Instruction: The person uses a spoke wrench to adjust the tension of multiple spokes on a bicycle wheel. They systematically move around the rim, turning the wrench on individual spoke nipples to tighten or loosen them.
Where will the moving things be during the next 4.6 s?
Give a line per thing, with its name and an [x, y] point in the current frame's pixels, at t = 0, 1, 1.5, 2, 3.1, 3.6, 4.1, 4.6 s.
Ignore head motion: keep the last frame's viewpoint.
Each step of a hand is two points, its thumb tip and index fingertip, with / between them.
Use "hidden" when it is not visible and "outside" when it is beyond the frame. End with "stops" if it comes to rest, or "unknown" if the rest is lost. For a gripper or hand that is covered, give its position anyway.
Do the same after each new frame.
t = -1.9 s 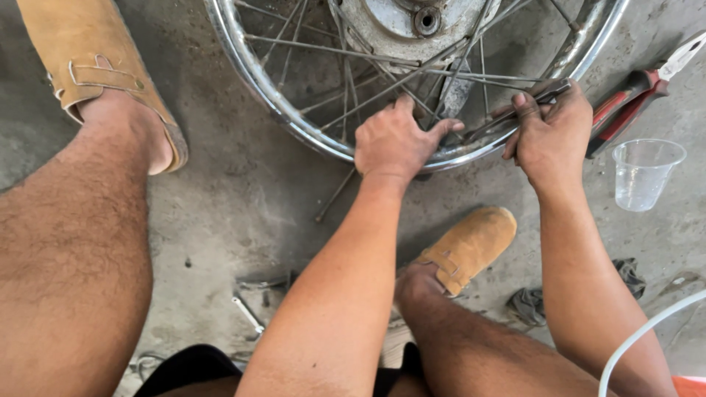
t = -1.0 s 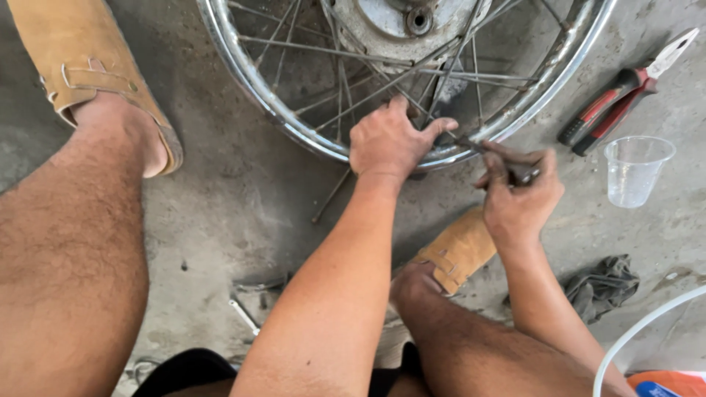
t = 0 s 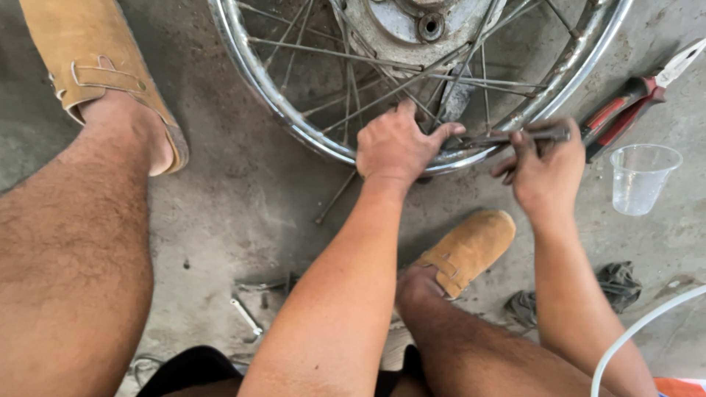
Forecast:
metal spoke wrench: [513, 137] [530, 129] [488, 174] [509, 142] [518, 124] [478, 174] [545, 123] [494, 176]
right hand: [519, 135]/[536, 133] [551, 122]/[555, 124] [479, 168]/[496, 181] [500, 135]/[518, 136] [518, 114]/[522, 117] [467, 163]/[480, 172] [559, 119]/[570, 124] [484, 165]/[499, 177]

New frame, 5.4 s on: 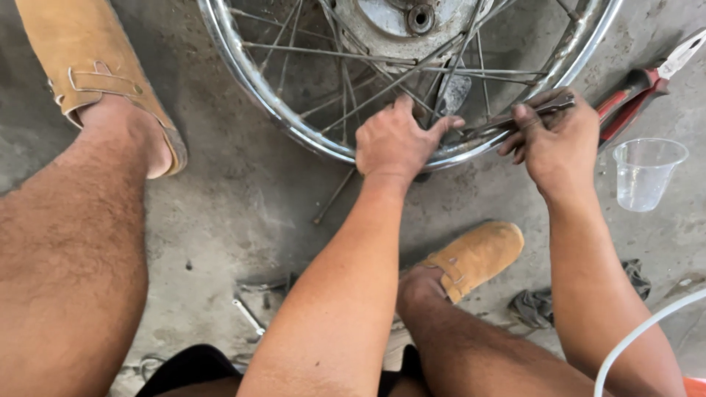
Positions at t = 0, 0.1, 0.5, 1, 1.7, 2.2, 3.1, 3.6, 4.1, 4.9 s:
metal spoke wrench: [518, 117] [546, 112] [491, 167] [518, 113] [485, 170] [480, 164] [459, 159] [534, 125] [489, 154] [504, 164]
left hand: [463, 122]/[405, 121] [464, 121]/[406, 121] [463, 121]/[405, 119] [463, 122]/[406, 122] [462, 119]/[414, 117] [462, 120]/[414, 120] [459, 121]/[415, 123] [463, 122]/[406, 122] [463, 118]/[405, 120] [468, 117]/[419, 118]
right hand: [521, 109]/[535, 109] [546, 111]/[567, 112] [486, 169]/[504, 173] [516, 109]/[523, 109] [477, 161]/[496, 173] [469, 155]/[486, 168] [452, 185]/[458, 173] [529, 127]/[562, 120] [480, 150]/[500, 147] [494, 152]/[517, 166]

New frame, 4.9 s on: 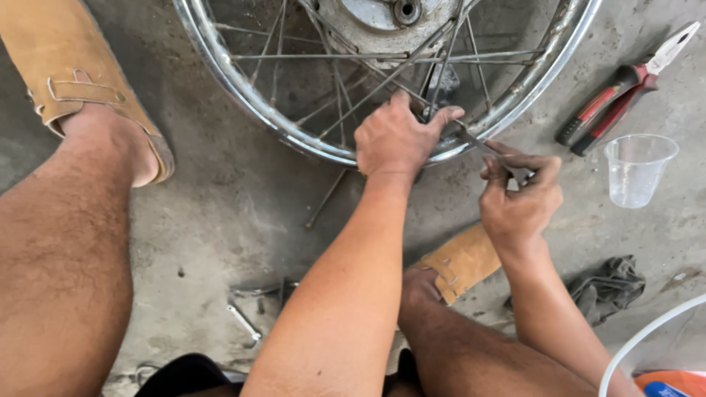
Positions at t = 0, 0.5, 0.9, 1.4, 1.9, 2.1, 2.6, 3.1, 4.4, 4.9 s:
metal spoke wrench: [496, 158] [486, 153] [451, 171] [498, 118] [459, 171] [445, 176] [509, 142] [442, 173] [441, 182] [521, 144]
chrome spoked wheel: [389, 32] [388, 34] [394, 40] [397, 45] stops
left hand: [459, 112]/[411, 115] [456, 111]/[410, 114] [445, 125]/[398, 124] [440, 130]/[393, 124] [444, 127]/[386, 126] [446, 128]/[387, 127] [442, 126]/[384, 127] [440, 127]/[392, 123] [441, 129]/[393, 125] [441, 126]/[385, 127]
right hand: [486, 147]/[510, 160] [481, 147]/[502, 157] [435, 171]/[452, 176] [500, 116]/[520, 103] [450, 167]/[464, 168] [448, 185]/[449, 172] [506, 139]/[529, 138] [434, 175]/[443, 178] [436, 183]/[447, 185] [512, 139]/[541, 143]

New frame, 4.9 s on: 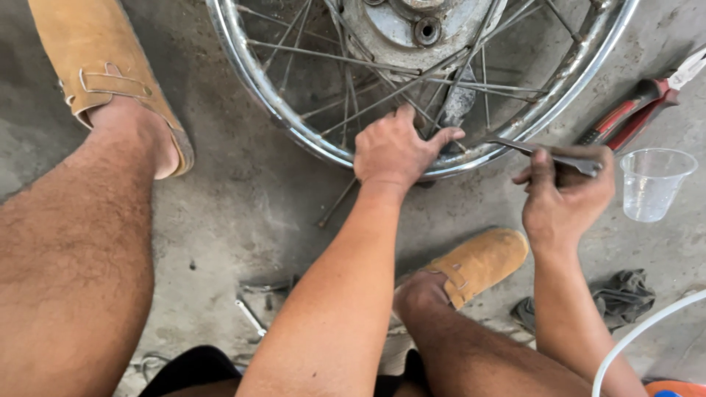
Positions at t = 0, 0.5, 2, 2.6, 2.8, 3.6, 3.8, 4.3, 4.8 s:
metal spoke wrench: [545, 156] [455, 185] [518, 144] [466, 192] [466, 189] [537, 148] [487, 183] [471, 181] [505, 182]
right hand: [536, 150]/[566, 156] [454, 188]/[461, 192] [517, 143]/[532, 150] [459, 194]/[472, 199] [465, 188]/[473, 199] [535, 145]/[561, 157] [473, 181]/[496, 186] [460, 183]/[472, 181] [493, 172]/[506, 182]

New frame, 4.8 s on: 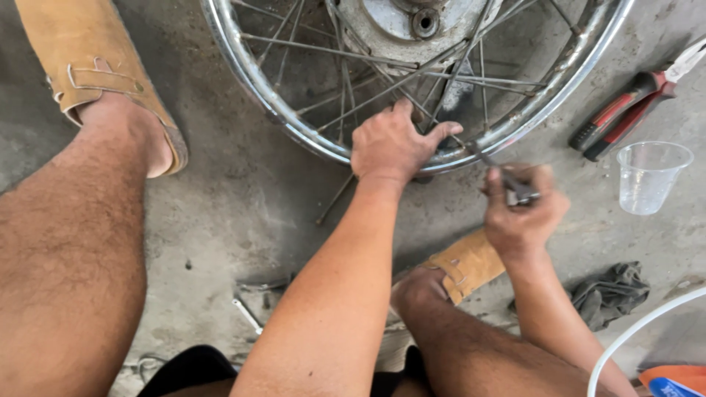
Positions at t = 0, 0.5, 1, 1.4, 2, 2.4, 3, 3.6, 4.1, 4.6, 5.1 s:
metal spoke wrench: [502, 176] [444, 176] [558, 125] [469, 177] [461, 194] [437, 192] [502, 153] [442, 189] [440, 181] [496, 147] [470, 184]
left hand: [456, 132]/[408, 123] [456, 125]/[410, 124] [462, 123]/[402, 125] [458, 127]/[407, 121] [445, 141]/[398, 129] stops
right hand: [490, 166]/[503, 176] [438, 182]/[442, 179] [565, 118]/[572, 131] [459, 176]/[474, 179] [451, 194]/[465, 195] [435, 196]/[444, 203] [487, 146]/[501, 158] [440, 201]/[447, 193] [433, 189]/[445, 188] [493, 147]/[506, 155] [461, 179]/[474, 188]

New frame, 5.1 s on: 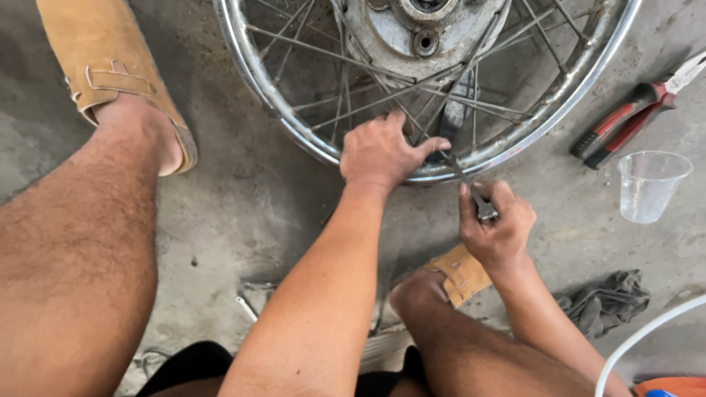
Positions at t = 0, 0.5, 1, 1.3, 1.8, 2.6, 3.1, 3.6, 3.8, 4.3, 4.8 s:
metal spoke wrench: [471, 190] [451, 196] [458, 186] [519, 158] [428, 190] [456, 192] [500, 152] [456, 199] [440, 197] [501, 150] [460, 194]
right hand: [462, 185]/[475, 194] [444, 197]/[455, 202] [452, 181]/[458, 183] [518, 149]/[521, 158] [422, 195]/[427, 196] [449, 191]/[459, 197] [509, 142]/[515, 151] [447, 203]/[461, 201] [438, 210]/[439, 201] [506, 144]/[512, 149] [447, 198]/[468, 203]

